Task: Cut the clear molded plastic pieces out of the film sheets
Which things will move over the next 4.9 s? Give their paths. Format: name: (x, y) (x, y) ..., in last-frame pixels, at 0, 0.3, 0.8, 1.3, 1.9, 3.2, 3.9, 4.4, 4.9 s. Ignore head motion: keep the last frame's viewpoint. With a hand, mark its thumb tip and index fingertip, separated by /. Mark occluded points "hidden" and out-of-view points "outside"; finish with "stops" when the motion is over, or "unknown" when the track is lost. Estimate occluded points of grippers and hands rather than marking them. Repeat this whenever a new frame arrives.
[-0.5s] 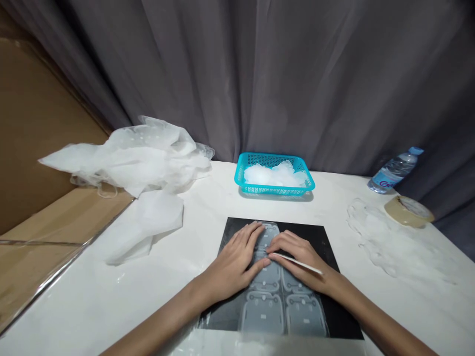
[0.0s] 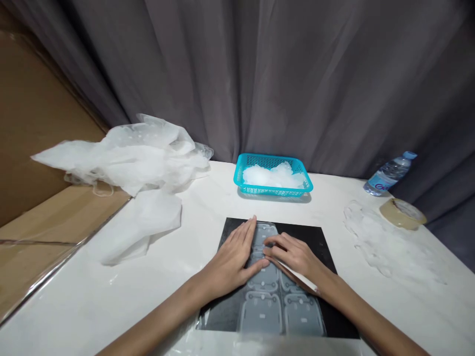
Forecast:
white craft knife: (295, 274) (298, 277) (351, 228) (325, 252) (337, 247) (334, 281) (309, 186) (331, 257) (322, 247)
clear molded plastic piece: (264, 235) (262, 238) (295, 222) (277, 262) (274, 245) (278, 267) hidden hidden hidden
clear film sheet with molded pieces: (281, 292) (281, 292) (281, 292) (281, 292) (281, 292) (281, 292) (281, 292) (279, 275) (271, 254)
left hand: (267, 262)/(260, 218) (267, 262)/(257, 218) (264, 252)/(256, 214) (279, 269)/(278, 257) (264, 238)/(278, 241) (274, 256)/(273, 260) (266, 281)/(269, 244) (264, 268)/(258, 215) (257, 241)/(248, 204)
right hand: (271, 257)/(264, 256) (283, 231)/(277, 230) (318, 216)/(309, 219) (298, 248)/(285, 253) (307, 236)/(298, 238) (292, 265)/(295, 275) (296, 173)/(290, 180) (305, 244)/(303, 245) (299, 232)/(296, 232)

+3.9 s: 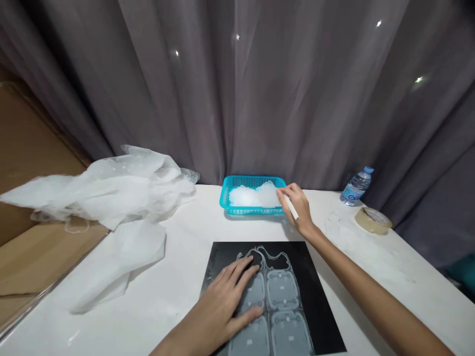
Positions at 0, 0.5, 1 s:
white craft knife: (290, 206) (316, 272) (309, 264)
clear film sheet with molded pieces: (266, 311) (268, 298) (259, 277)
left hand: (258, 307)/(259, 267) (256, 294)/(247, 238) (247, 265)/(237, 227)
right hand: (278, 195)/(273, 201) (292, 262)/(290, 264) (287, 251)/(284, 251)

